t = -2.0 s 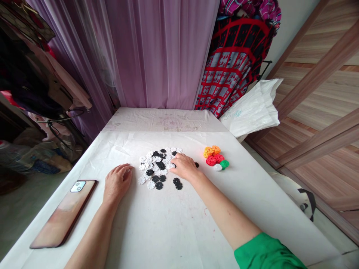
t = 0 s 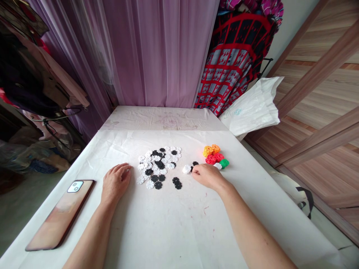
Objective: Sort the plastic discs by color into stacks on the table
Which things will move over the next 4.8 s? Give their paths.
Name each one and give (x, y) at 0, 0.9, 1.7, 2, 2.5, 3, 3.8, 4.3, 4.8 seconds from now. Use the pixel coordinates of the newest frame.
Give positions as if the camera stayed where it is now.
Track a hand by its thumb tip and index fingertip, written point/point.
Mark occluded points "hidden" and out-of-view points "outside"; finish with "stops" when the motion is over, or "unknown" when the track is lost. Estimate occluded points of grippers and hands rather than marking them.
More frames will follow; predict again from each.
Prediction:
stack of white discs: (186, 170) (186, 170) (186, 170) (186, 170) (186, 170) (186, 170) (187, 168) (187, 169) (198, 173)
white plastic disc: hidden hidden (174, 156) (175, 155) (188, 166) (186, 168) hidden hidden hidden
left hand: (128, 170)/(131, 168) (137, 173)/(137, 165) stops
right hand: (196, 173)/(196, 179) (172, 158)/(166, 156) (175, 157)/(172, 155) (174, 160)/(172, 155) (188, 170)/(187, 164) (191, 174)/(192, 167) (187, 172)/(187, 165) (187, 173)/(187, 169) (197, 177)/(199, 176)

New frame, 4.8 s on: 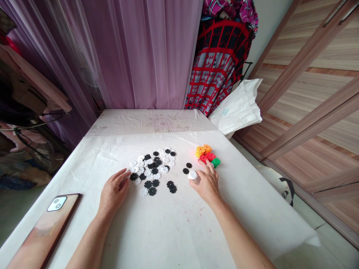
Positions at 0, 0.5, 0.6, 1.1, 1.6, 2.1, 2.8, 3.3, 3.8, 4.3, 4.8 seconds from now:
stack of white discs: (192, 175) (200, 174) (200, 173) (200, 173) (199, 173) (201, 167) stops
left hand: (128, 179)/(131, 173) (129, 178)/(131, 173) (129, 178)/(131, 173) (128, 178)/(131, 173) (128, 179)/(131, 173) (128, 179)/(131, 173) (128, 179)/(131, 173) (129, 179)/(131, 173) (129, 179)/(131, 173) (129, 178)/(133, 173) (147, 182)/(143, 167)
right hand: (192, 179)/(193, 178) (199, 176)/(201, 176) (200, 175)/(201, 175) (205, 186)/(202, 181) (198, 187)/(193, 182) (193, 181)/(196, 172) (193, 174)/(194, 166) (194, 172)/(196, 165) (197, 173)/(197, 171) (179, 176)/(178, 167) (164, 170)/(159, 163)

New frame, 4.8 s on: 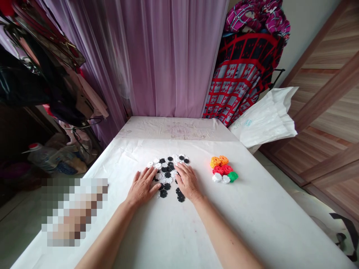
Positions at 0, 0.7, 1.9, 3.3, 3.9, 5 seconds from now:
white plastic disc: hidden hidden hidden (186, 165) (187, 167) (189, 180)
left hand: (160, 184)/(158, 169) (175, 194)/(178, 183) (145, 176)/(147, 172) stops
right hand: (176, 174)/(172, 167) (182, 178)/(177, 178) (189, 179)/(190, 175) (188, 180)/(189, 176) (187, 172)/(188, 171) (188, 183)/(188, 178)

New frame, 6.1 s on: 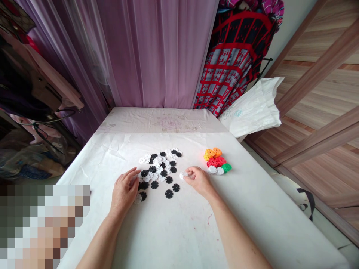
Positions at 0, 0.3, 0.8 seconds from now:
right hand: (185, 177)/(186, 174) (185, 179)/(185, 174) (175, 156)/(169, 153)

